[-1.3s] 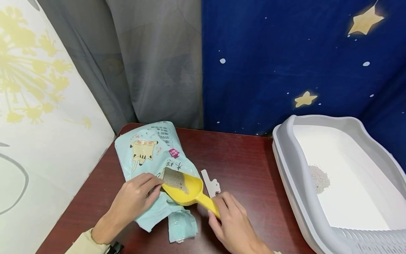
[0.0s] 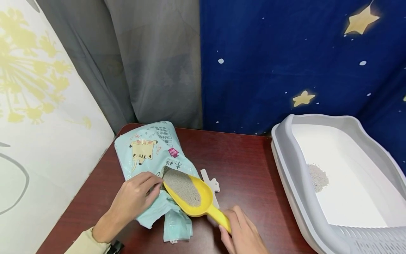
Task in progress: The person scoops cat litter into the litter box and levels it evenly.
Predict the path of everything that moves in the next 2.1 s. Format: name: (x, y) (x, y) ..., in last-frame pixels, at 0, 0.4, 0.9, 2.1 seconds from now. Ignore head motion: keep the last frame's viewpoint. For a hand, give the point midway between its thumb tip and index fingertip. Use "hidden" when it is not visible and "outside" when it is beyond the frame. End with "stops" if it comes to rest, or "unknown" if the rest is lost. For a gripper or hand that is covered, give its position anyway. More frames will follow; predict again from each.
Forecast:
yellow plastic scoop: (199, 201) (203, 205) (210, 212) (237, 213)
right hand: (218, 220) (223, 227) (231, 235) (261, 244)

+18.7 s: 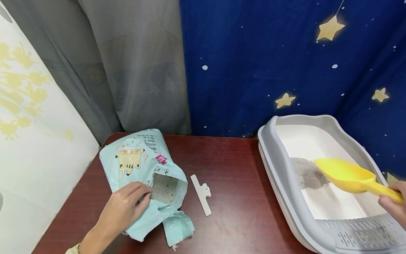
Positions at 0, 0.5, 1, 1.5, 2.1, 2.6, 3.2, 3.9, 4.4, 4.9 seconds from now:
yellow plastic scoop: hidden hidden hidden (304, 178) (277, 184) (260, 190) (245, 191) stops

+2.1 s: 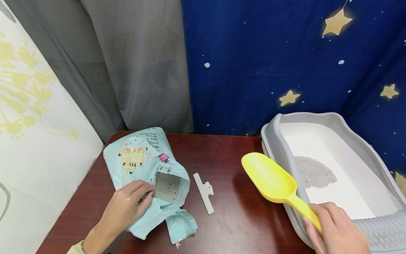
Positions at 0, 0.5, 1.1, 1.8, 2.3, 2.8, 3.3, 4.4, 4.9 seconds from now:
yellow plastic scoop: (278, 186) (260, 191) (246, 192) (245, 191) (245, 192) (246, 192) (247, 192) (244, 187) (244, 187)
right hand: (305, 214) (283, 215) (267, 215) (266, 214) (265, 219) (264, 223) (265, 227) (260, 215) (252, 207)

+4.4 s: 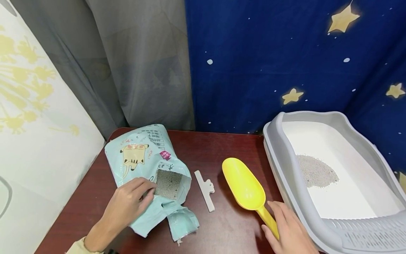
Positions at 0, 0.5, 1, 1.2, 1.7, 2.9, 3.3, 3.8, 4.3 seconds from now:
right hand: (262, 214) (254, 206) (235, 196) (226, 191) (205, 184) (185, 169) (185, 169) (181, 177) (184, 174)

